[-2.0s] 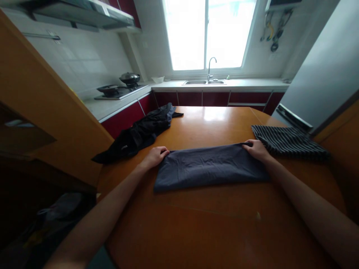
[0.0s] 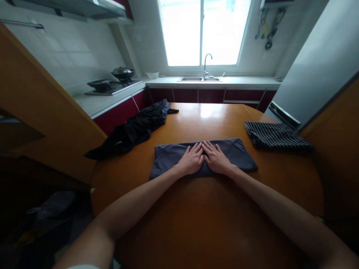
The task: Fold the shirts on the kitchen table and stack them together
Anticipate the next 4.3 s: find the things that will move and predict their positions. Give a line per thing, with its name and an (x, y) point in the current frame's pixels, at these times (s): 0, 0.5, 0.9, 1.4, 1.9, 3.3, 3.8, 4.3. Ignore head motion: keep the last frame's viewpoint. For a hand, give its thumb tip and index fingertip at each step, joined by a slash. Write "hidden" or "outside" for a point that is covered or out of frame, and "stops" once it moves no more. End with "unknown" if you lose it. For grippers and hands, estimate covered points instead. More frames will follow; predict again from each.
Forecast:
gray-blue shirt: (203, 159) (198, 159) (199, 159) (203, 159) (201, 159) (203, 157) (216, 156) (191, 163)
left hand: (203, 155)/(205, 145) (166, 145)/(167, 142) (163, 144)/(162, 146) (192, 155)/(193, 146) (206, 180)/(211, 162) (209, 154)/(205, 145) (222, 155)/(216, 144) (176, 137)/(180, 135)
right hand: (206, 152)/(205, 142) (223, 143)/(224, 137) (228, 141)/(229, 137) (217, 145)/(217, 137) (215, 151)/(214, 143) (236, 143)/(240, 145) (244, 130)/(251, 132) unknown

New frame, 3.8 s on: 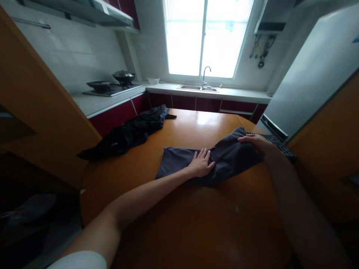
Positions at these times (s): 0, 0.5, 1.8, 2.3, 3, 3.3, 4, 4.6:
gray-blue shirt: (210, 163) (186, 168) (181, 165) (179, 165) (181, 165) stops
left hand: (216, 162)/(211, 151) (173, 142)/(177, 141) (172, 158)/(173, 147) (166, 162)/(168, 146) (177, 158)/(180, 149) (181, 163)/(182, 151) (180, 160)/(180, 149) (178, 158)/(178, 148)

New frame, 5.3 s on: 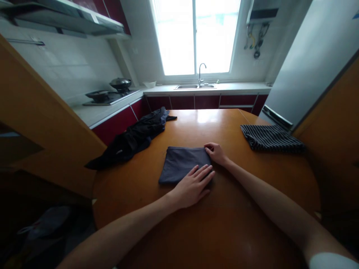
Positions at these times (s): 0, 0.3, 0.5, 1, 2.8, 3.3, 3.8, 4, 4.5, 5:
gray-blue shirt: (186, 165) (186, 162) (192, 157) (200, 164) (261, 123) (274, 122) (270, 132) (270, 133) (270, 133) (267, 135)
left hand: (210, 191)/(217, 175) (204, 186)/(212, 180) (207, 186)/(204, 179) (199, 171)/(200, 162) (235, 129)/(230, 125) (255, 118)/(246, 112) (258, 133)/(247, 120) (259, 132)/(248, 120) (260, 130)/(252, 119) (264, 131)/(255, 124)
right hand: (206, 148)/(203, 147) (209, 151)/(207, 150) (218, 158)/(216, 158) (205, 178)/(200, 177) (268, 100)/(269, 103) (285, 112)/(286, 115) (278, 126)/(277, 124) (277, 125)/(278, 124) (279, 122)/(280, 122) (272, 126)/(275, 124)

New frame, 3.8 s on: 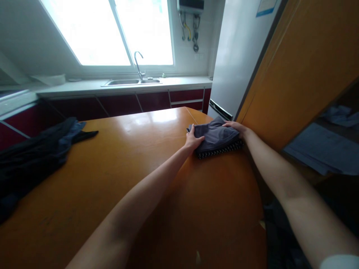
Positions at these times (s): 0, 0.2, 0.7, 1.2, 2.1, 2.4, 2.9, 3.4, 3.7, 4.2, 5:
black polo shirt: (24, 158) (24, 158) (24, 158) (24, 158) (24, 158) (24, 158) (24, 158) outside hidden outside outside
left hand: (205, 138)/(193, 124) (206, 137)/(194, 124) (206, 134)/(197, 123) (210, 135)/(202, 127) (144, 179)/(142, 167) (117, 193)/(120, 180) (82, 190)/(88, 178) outside (1, 207)/(2, 192) (99, 192)/(105, 180) (0, 212)/outside
right hand: (221, 126)/(221, 124) (220, 125)/(221, 124) (222, 122)/(223, 121) (217, 126)/(220, 122) (162, 176)/(162, 165) (134, 182)/(137, 170) (140, 183)/(139, 174) (141, 182)/(140, 173) (141, 181)/(140, 173) (140, 181)/(140, 173) (92, 199)/(83, 186)

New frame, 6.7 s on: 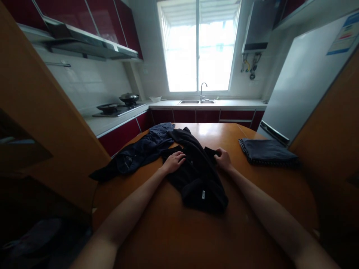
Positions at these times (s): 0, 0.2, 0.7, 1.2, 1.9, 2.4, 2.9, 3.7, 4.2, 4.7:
black polo shirt: (195, 169) (202, 165) (203, 165) (204, 174) (197, 194) (203, 187) (205, 192) (200, 187) (199, 185) (199, 183)
left hand: (185, 159)/(186, 156) (184, 158)/(185, 156) (183, 157)/(184, 155) (176, 168)/(176, 161) (173, 158)/(174, 154) (191, 131)/(191, 126) (195, 143)/(193, 142) (201, 142)/(201, 140) (183, 134)/(183, 130) (179, 135)/(180, 132)
right hand: (216, 154)/(215, 151) (238, 148)/(238, 144) (230, 154)/(227, 149) (236, 169)/(235, 163) (195, 156)/(193, 157) (208, 136)/(208, 140) (222, 139)/(224, 141) (222, 136)/(225, 135) (222, 132)/(224, 132) (222, 139)/(224, 137)

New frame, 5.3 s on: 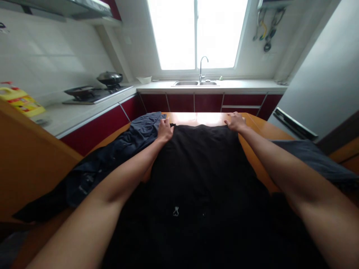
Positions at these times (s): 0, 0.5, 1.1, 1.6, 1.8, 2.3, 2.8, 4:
black polo shirt: (202, 194) (203, 201) (213, 214) (206, 226) (210, 246) (206, 223) (205, 220) (205, 207)
left hand: (174, 127)/(171, 119) (150, 186)/(155, 178) (118, 216)/(122, 204) unknown
right hand: (225, 120)/(227, 115) (275, 190)/(270, 184) outside/(358, 227) outside (331, 225)/(330, 227) (244, 141)/(245, 140) (245, 133)/(245, 133) (217, 157)/(218, 148)

